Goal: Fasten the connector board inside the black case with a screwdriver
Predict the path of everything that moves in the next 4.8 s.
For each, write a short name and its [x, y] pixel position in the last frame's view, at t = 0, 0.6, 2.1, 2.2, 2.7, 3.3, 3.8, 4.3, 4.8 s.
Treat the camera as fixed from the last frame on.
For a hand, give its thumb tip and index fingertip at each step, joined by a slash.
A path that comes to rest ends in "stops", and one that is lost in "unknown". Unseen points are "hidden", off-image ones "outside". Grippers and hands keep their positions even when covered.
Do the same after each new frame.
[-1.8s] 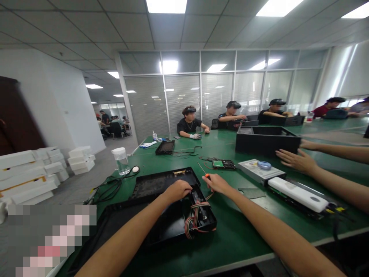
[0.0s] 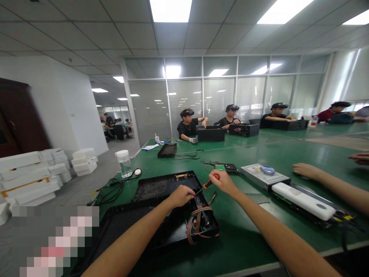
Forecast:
orange-handled screwdriver: [208, 184] [195, 185] [211, 167] [212, 167] [198, 217] [218, 249] [214, 202] [213, 178] [199, 189]
black case panel with ribbon cable: [160, 227] [160, 227] [160, 227] [160, 227] [158, 227] [159, 231] [156, 209] [153, 190] [153, 190]
black case panel with connector board: [167, 186] [167, 186] [167, 186] [167, 186] [167, 186] [167, 185] [159, 186] [164, 217] [163, 221]
left hand: [194, 197]/[197, 198] [192, 198]/[196, 199] [187, 194]/[189, 195] [181, 198]/[181, 199] [170, 196]/[172, 186] [163, 197]/[162, 196] [157, 204]/[155, 204] [162, 246]/[156, 243] [174, 202]/[173, 195]
right hand: [211, 177]/[211, 180] [188, 177]/[196, 176] [217, 173]/[216, 175] [213, 176]/[213, 175] [204, 220]/[204, 217] [226, 249]/[216, 235] [197, 194]/[193, 190] [215, 182]/[215, 182] [199, 194]/[202, 198]

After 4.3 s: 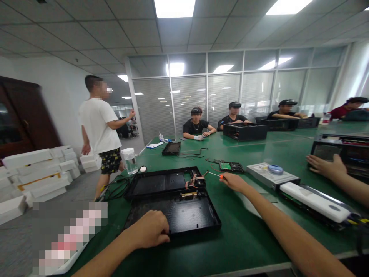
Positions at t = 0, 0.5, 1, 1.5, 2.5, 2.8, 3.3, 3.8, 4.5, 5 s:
orange-handled screwdriver: [219, 176] [205, 186] [210, 188] [215, 178] [215, 178] stops
black case panel with connector board: [172, 213] [171, 216] [168, 219] stops
left hand: [171, 241]/[165, 238] [181, 199]/[179, 192] [196, 202]/[196, 200] [198, 194]/[199, 196] [202, 198]/[203, 199] [206, 194]/[206, 196] [204, 198]/[203, 200] [206, 200]/[205, 201] [205, 198]/[204, 199] [203, 197]/[203, 198]
right hand: [221, 180]/[221, 180] [205, 192]/[209, 196] [212, 191]/[215, 190] [216, 182]/[219, 184] [214, 181]/[219, 186] [214, 181]/[219, 185] [214, 180]/[219, 184] [215, 180]/[219, 184] [216, 181]/[217, 181] [220, 182]/[216, 177]

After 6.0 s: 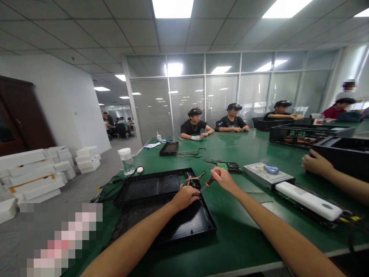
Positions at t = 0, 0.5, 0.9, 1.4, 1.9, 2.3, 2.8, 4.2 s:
orange-handled screwdriver: [209, 182] [209, 184] [209, 183] [204, 182] [202, 185] [201, 184] [215, 184] [219, 234]
black case panel with ribbon cable: [157, 188] [157, 188] [157, 188] [157, 188] [157, 188] [157, 188] [157, 188] [162, 180]
black case panel with connector board: [163, 220] [163, 220] [163, 220] [163, 220] [163, 220] [163, 220] [163, 220] [172, 219]
left hand: [199, 199]/[201, 196] [200, 199]/[201, 197] [199, 199]/[201, 197] [200, 199]/[202, 195] [200, 199]/[200, 197] [199, 198]/[200, 197] [200, 197]/[202, 197] [164, 197]/[163, 193]
right hand: [212, 172]/[213, 177] [211, 177]/[211, 180] [209, 174]/[212, 179] [203, 172]/[207, 172] [199, 179]/[204, 177] [197, 178]/[204, 176] [219, 171]/[220, 178] [229, 232]/[223, 230]

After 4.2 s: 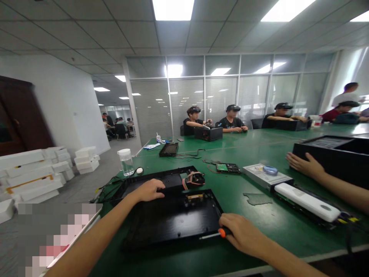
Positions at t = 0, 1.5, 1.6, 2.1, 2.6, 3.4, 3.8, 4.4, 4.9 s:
orange-handled screwdriver: [218, 234] [204, 184] [205, 184] [203, 185] [204, 184] [209, 175] [210, 182] [202, 182] [199, 182]
black case panel with ribbon cable: [162, 180] [162, 219] [162, 219] [160, 222] stops
black case panel with connector board: [172, 219] [169, 183] stops
left hand: [164, 197]/[163, 194] [176, 198]/[179, 198] [178, 197]/[179, 199] [196, 194]/[198, 192] [197, 194]/[199, 194] [195, 197]/[197, 197] stops
right hand: [228, 232]/[222, 230] [204, 190]/[205, 190] [204, 189]/[205, 190] [203, 192]/[205, 191] [204, 188]/[206, 189] [217, 185]/[214, 180] [215, 173]/[215, 178] [203, 173]/[206, 175] [198, 169]/[202, 172]

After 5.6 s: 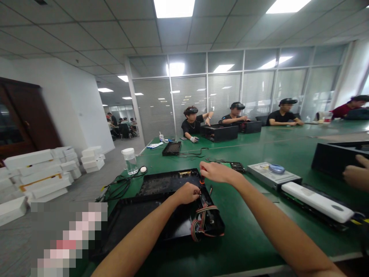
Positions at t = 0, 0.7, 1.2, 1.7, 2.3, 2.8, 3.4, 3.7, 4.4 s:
orange-handled screwdriver: [202, 181] [217, 181] [214, 164] [219, 193] [225, 247] [224, 205] [223, 178] [221, 178] [220, 179]
black case panel with ribbon cable: [163, 222] [163, 222] [163, 222] [163, 222] [170, 225] [168, 176] [167, 183] stops
black case panel with connector board: [171, 183] [171, 183] [171, 183] [174, 182] [173, 181] [166, 202] [168, 217] stops
left hand: [198, 196]/[201, 198] [200, 196]/[202, 196] [176, 210]/[175, 208] [177, 188]/[173, 188] [175, 191]/[177, 189] [171, 225]/[171, 224] [191, 219]/[189, 211] [205, 201]/[204, 198] [205, 198]/[204, 199]
right hand: [200, 171]/[205, 172] [227, 171]/[223, 178] [226, 168]/[220, 170] [213, 201]/[212, 196] [239, 243]/[231, 240] [207, 192]/[199, 187] [225, 181]/[224, 182] [222, 182]/[223, 184] [221, 182]/[221, 184]

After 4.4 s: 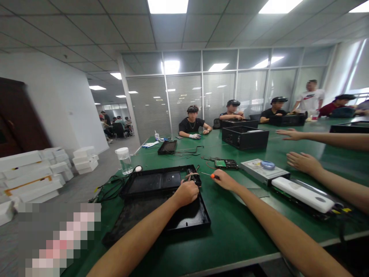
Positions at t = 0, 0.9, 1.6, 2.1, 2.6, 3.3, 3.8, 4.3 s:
orange-handled screwdriver: [212, 175] [211, 165] [216, 179] [209, 180] [209, 180] [199, 180] [204, 178] [213, 167]
left hand: [198, 194]/[197, 195] [197, 193]/[198, 194] [197, 195]/[198, 190] [197, 195]/[198, 190] [197, 195]/[198, 191] [197, 195]/[197, 191] [196, 195]/[197, 192] [198, 202]/[199, 203]
right hand: [214, 179]/[214, 181] [215, 175]/[215, 171] [218, 167]/[219, 171] [213, 172]/[214, 175] [212, 172]/[213, 175] [195, 170]/[200, 169] [204, 169]/[209, 173] [222, 166]/[220, 170]

